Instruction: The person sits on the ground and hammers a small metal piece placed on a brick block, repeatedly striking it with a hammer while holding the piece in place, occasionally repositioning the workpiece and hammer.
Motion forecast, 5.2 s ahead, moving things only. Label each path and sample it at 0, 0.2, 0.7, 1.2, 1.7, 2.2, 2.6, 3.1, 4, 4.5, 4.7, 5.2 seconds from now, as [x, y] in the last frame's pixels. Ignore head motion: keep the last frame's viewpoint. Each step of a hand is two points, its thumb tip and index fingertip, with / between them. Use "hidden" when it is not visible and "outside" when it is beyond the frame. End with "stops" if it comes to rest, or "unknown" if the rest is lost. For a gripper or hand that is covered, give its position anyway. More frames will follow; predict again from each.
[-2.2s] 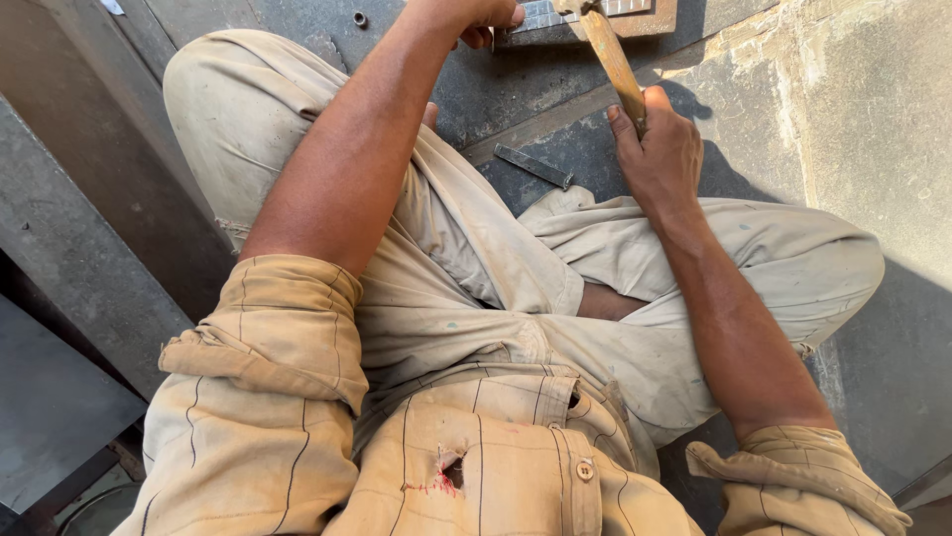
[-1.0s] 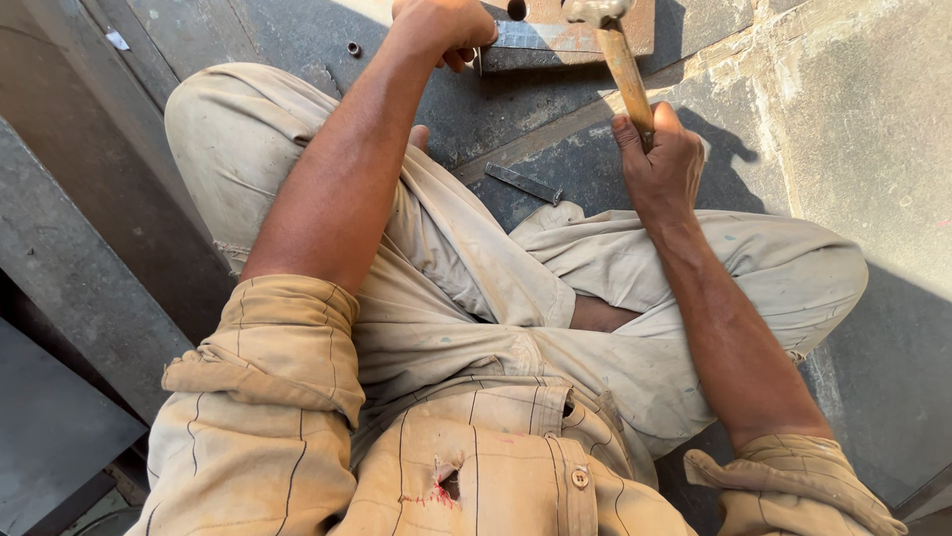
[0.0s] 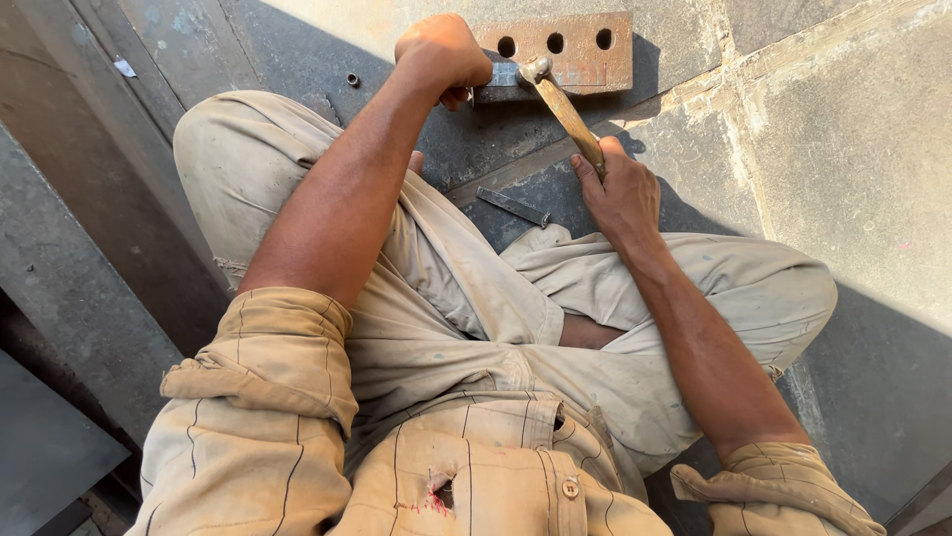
wooden-handled ball-peen hammer: [565, 113] [583, 108] [607, 102] [613, 95] [602, 98] [573, 106] [573, 109] [583, 106] [666, 84] [651, 154] [619, 131] [586, 104]
flat metal strip with white marks: [518, 74] [527, 77] [531, 69] [514, 65] [532, 73] [524, 74] [526, 72] [533, 74] [552, 81] [511, 35] [503, 44] [500, 51]
left hand: [466, 72]/[467, 86] [475, 75]/[454, 76] [472, 67]/[450, 80] [455, 67]/[439, 83] [486, 72]/[464, 87] [485, 74]/[469, 90] [491, 69]/[469, 78] [479, 70]/[469, 85] [524, 92]/[525, 65] [502, 9]/[497, 23] [477, 22]/[470, 26] [484, 33]/[476, 37]
right hand: [573, 154]/[596, 168] [586, 152]/[600, 161] [596, 143]/[615, 167] [611, 141]/[628, 163] [597, 143]/[617, 166] [576, 151]/[599, 170] [577, 155]/[599, 169] [583, 147]/[601, 169] [635, 133]/[635, 154] [625, 150]/[619, 153] [610, 140]/[637, 175] [598, 144]/[610, 129]

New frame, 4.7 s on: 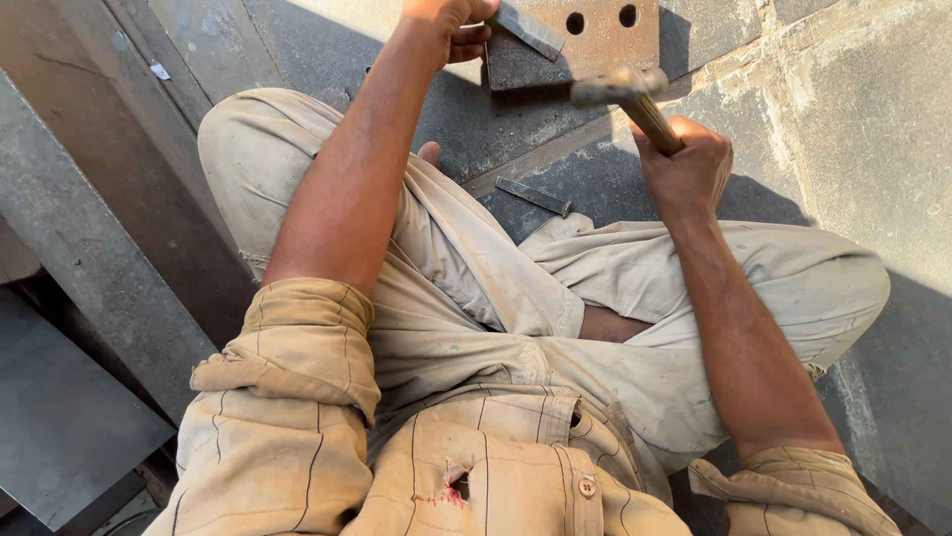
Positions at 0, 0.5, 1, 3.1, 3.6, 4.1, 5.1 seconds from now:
wooden-handled ball-peen hammer: [643, 113] [607, 86] [592, 89] [637, 97] [606, 94] [609, 84] [740, 153]
flat metal strip with white marks: [521, 27] [516, 34] [516, 36] hidden hidden hidden [588, 50]
left hand: [494, 6]/[487, 10] [501, 16]/[493, 21] [509, 24]/[496, 29] unknown
right hand: [633, 124]/[662, 160] [620, 128]/[633, 112] [604, 134]/[620, 102] [631, 120]/[646, 114] [613, 127]/[628, 115] [618, 129]/[635, 114] [678, 101]/[660, 140]

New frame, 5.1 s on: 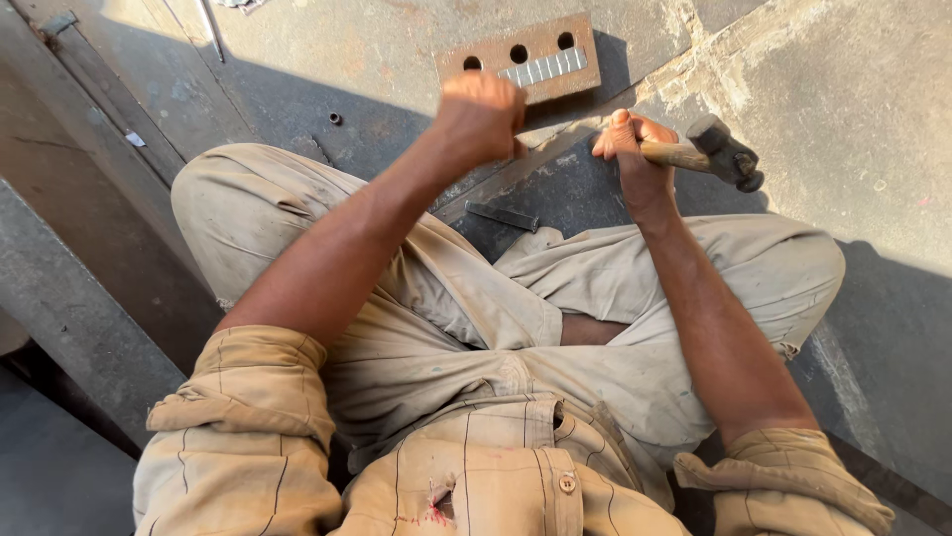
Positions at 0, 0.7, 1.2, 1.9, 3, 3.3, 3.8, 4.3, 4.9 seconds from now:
wooden-handled ball-peen hammer: [681, 155] [683, 158] [671, 162] [602, 95] [617, 127] [566, 108] [597, 100] [576, 116] [595, 113]
short dark steel chisel: [501, 216] [513, 133] [450, 51] [458, 67] [471, 74] [466, 56] [467, 63] stops
left hand: [515, 155]/[495, 125] [483, 168]/[483, 158] [461, 66]/[438, 52] [469, 75]/[453, 58] [476, 83]/[463, 71] [470, 72]/[459, 49] [472, 71]/[465, 59] stops
right hand: [617, 114]/[608, 151] [620, 117]/[610, 155] [615, 120]/[607, 159] [589, 136]/[608, 166] [576, 181]/[588, 173] [569, 169]/[579, 184] [592, 156]/[598, 173] [576, 174]/[595, 175] [588, 173]/[601, 179]

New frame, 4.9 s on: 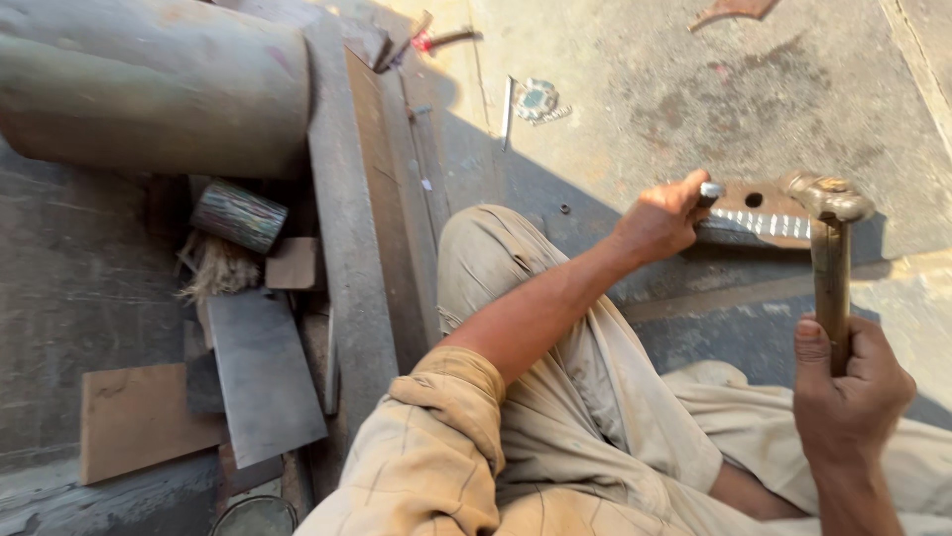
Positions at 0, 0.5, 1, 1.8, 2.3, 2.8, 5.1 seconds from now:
wooden-handled ball-peen hammer: [830, 271] [777, 260] [830, 249] [784, 279] [803, 263] [835, 253] [834, 260]
short dark steel chisel: [704, 199] [698, 188] [704, 194] [719, 193] [694, 167] [684, 162] hidden
left hand: [706, 208]/[703, 192] [703, 201]/[699, 180] [706, 203]/[707, 185] [716, 202]/[713, 191] [705, 169]/[701, 164] [706, 168]/[691, 159] unknown
right hand: [804, 323]/[817, 335] [771, 311]/[784, 334] [815, 313]/[822, 330] [777, 325]/[788, 341] [787, 314]/[786, 337] [800, 311]/[801, 333] [815, 302]/[813, 322]

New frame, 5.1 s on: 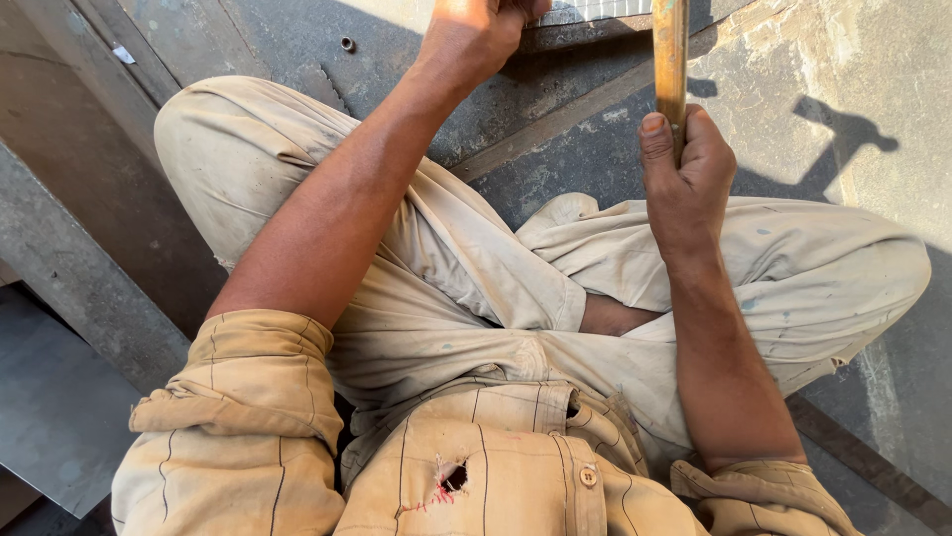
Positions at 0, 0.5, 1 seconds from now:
wooden-handled ball-peen hammer: [669, 52] [611, 54] [652, 146]
right hand: [654, 117]/[652, 138] [606, 143]/[625, 164] [627, 231]/[610, 248]

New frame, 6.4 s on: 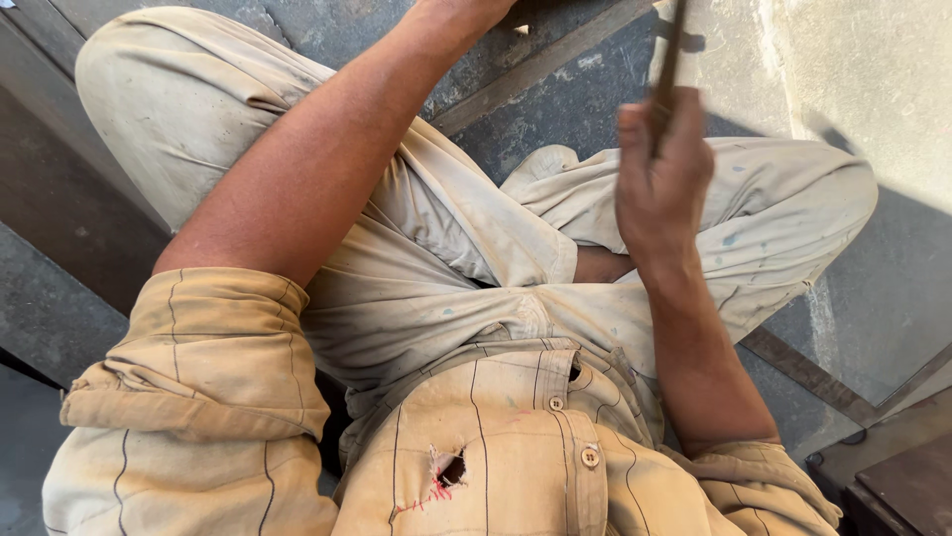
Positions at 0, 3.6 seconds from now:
wooden-handled ball-peen hammer: [671, 52] [641, 25]
right hand: [645, 121]/[646, 133] [605, 127]/[606, 153]

